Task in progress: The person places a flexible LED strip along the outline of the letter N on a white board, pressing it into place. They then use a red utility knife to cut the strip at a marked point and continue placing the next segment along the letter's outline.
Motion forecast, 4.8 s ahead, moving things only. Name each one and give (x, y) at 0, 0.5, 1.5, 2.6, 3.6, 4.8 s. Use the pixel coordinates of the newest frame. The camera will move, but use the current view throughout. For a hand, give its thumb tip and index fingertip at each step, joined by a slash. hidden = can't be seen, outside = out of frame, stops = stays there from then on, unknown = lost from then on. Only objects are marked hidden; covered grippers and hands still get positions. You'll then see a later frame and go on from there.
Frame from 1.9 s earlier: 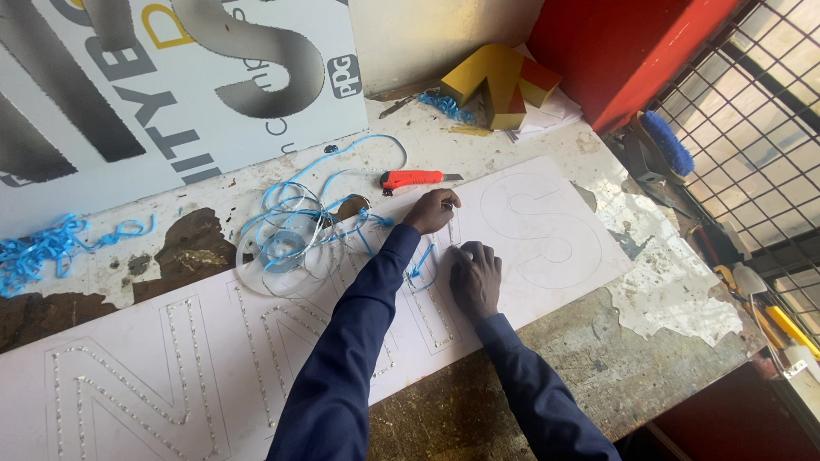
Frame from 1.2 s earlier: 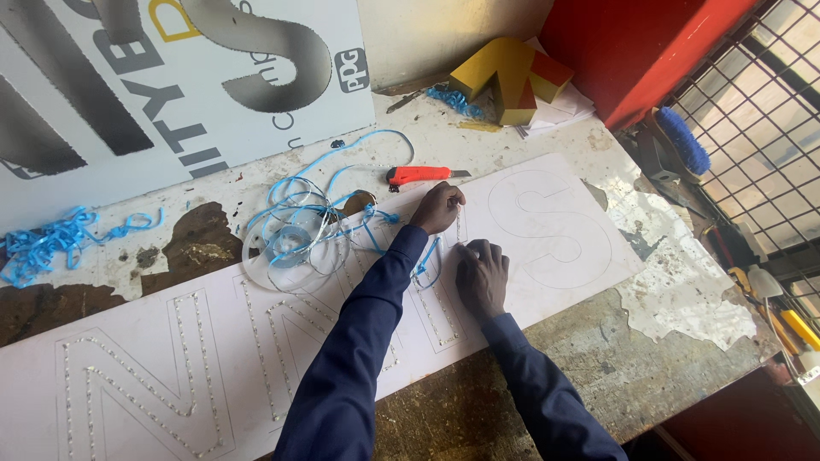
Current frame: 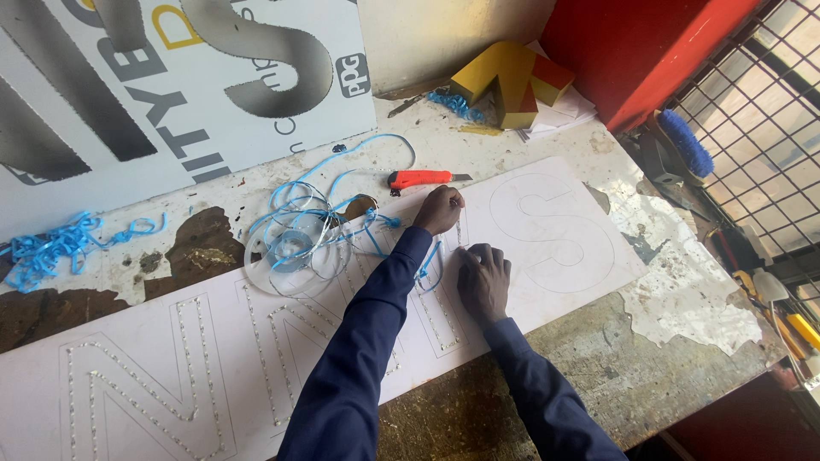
left hand: (456, 205)/(463, 207) (456, 206)/(463, 208) (455, 210)/(455, 191) (446, 214)/(454, 209) (453, 222)/(456, 209) (445, 217)/(444, 203)
right hand: (464, 264)/(460, 258) (463, 269)/(458, 255) (467, 269)/(457, 248) (459, 239)/(460, 215) (460, 236)/(458, 208) (463, 235)/(454, 212)

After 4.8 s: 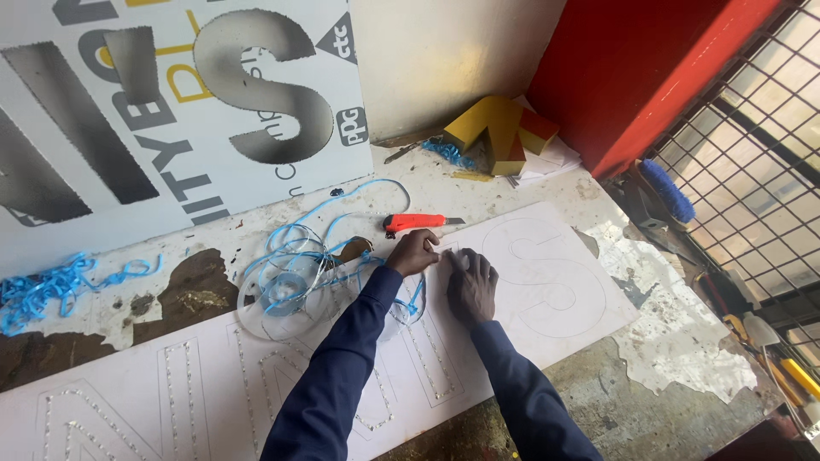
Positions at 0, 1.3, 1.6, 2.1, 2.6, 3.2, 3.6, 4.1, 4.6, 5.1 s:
left hand: (437, 259)/(437, 245) (429, 248)/(432, 249) (431, 250)/(434, 249) (430, 251)/(433, 250) (431, 252)/(433, 252) (431, 253)/(434, 248) (438, 258)/(438, 251) (436, 255)/(446, 261) stops
right hand: (456, 277)/(447, 254) (452, 277)/(447, 251) (453, 278)/(447, 250) (449, 276)/(445, 251) (445, 273)/(440, 255) (442, 266)/(443, 258) (424, 264)/(441, 260) (438, 268)/(442, 257) (448, 268)/(442, 260) (437, 284)/(425, 273)

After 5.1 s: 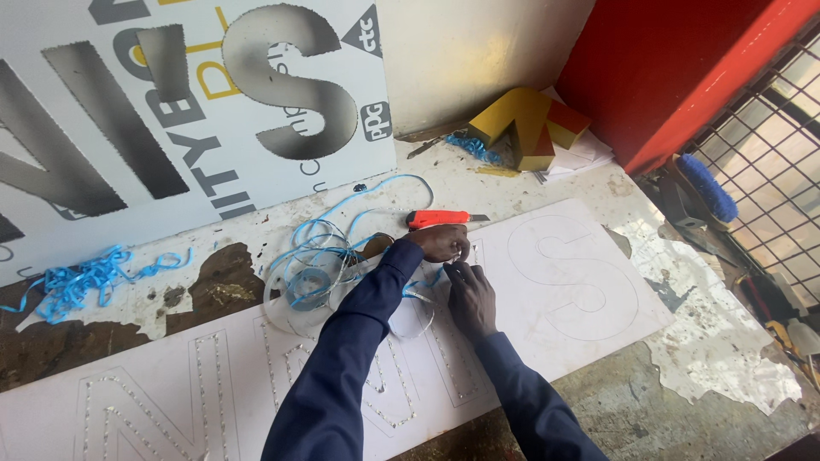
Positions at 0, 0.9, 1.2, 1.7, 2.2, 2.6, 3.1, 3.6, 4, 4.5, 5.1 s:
right hand: (456, 283)/(444, 271) (464, 282)/(457, 264) (470, 281)/(466, 269) (468, 280)/(467, 271) (467, 280)/(466, 271) (467, 281)/(467, 272) (467, 281)/(466, 273) (468, 280)/(469, 272) (458, 283)/(447, 271) (465, 280)/(458, 268) (466, 280)/(467, 276)

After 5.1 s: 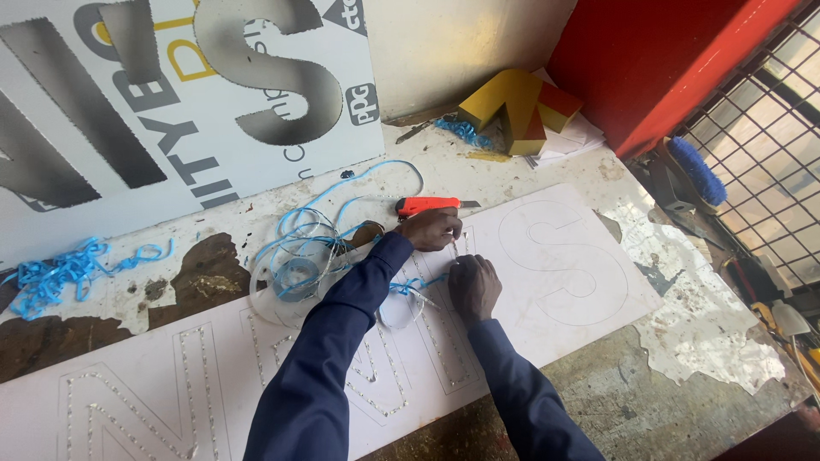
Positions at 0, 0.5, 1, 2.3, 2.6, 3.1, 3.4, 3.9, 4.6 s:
red utility knife: (434, 204) (434, 204) (434, 204) (434, 204) (434, 204) (434, 204) (434, 204) (434, 204) (450, 190)
left hand: (453, 239)/(454, 239) (446, 237)/(450, 237) (449, 239)/(449, 237) (456, 264)/(453, 251) (458, 271)/(453, 249) (455, 279)/(454, 250) (453, 273)/(459, 253) (436, 230)/(446, 215) (443, 202)/(448, 186)
right hand: (457, 267)/(458, 263) (460, 270)/(457, 263) (457, 269)/(454, 266) (470, 281)/(466, 278) (483, 281)/(479, 278) (490, 279)/(485, 274) (488, 276)/(482, 268) (483, 300)/(482, 278) (471, 299)/(472, 288)

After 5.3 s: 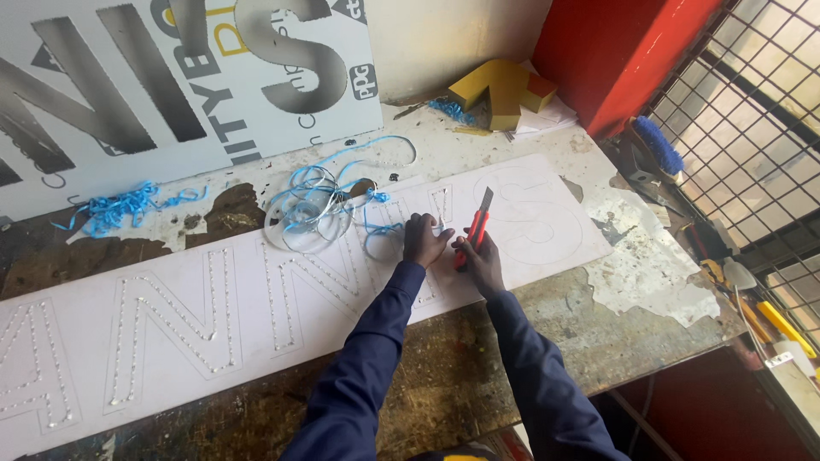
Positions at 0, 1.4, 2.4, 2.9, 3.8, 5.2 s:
red utility knife: (475, 230) (469, 234) (468, 233) (467, 234) (466, 236) (447, 219)
left hand: (454, 231)/(435, 224) (418, 219)/(430, 214) (428, 213)/(428, 219) (436, 212)/(426, 208) (419, 213)/(420, 197) (419, 211)/(418, 199)

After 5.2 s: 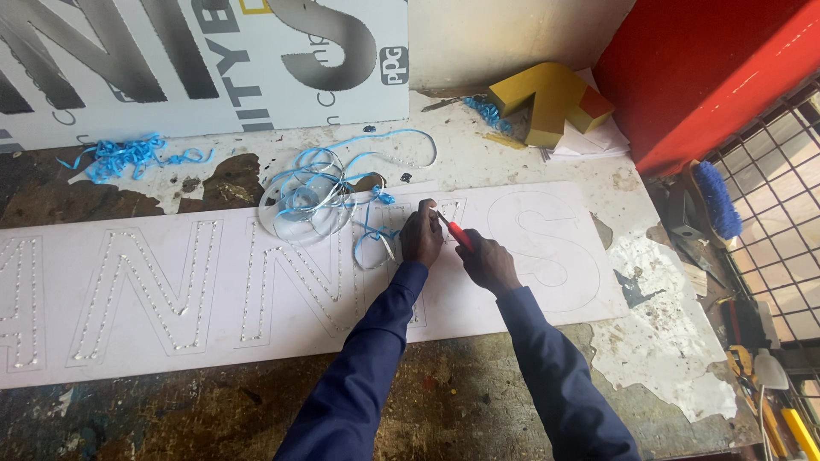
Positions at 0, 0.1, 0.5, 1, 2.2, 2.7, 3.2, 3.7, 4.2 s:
red utility knife: (460, 236) (461, 235) (461, 234) (460, 235) (460, 235) (487, 224) (503, 224) stops
left hand: (431, 218)/(433, 206) (432, 219)/(434, 207) (431, 219)/(434, 209) (432, 218)/(435, 211) (428, 219)/(433, 211) (441, 228)/(436, 214) (448, 240)/(444, 232) (443, 246)/(443, 237) (442, 242)/(449, 225)
right hand: (458, 249)/(462, 237) (460, 248)/(463, 236) (460, 248)/(462, 235) (458, 247)/(460, 235) (460, 247)/(462, 235) (483, 231)/(491, 221) (498, 231)/(502, 225) stops

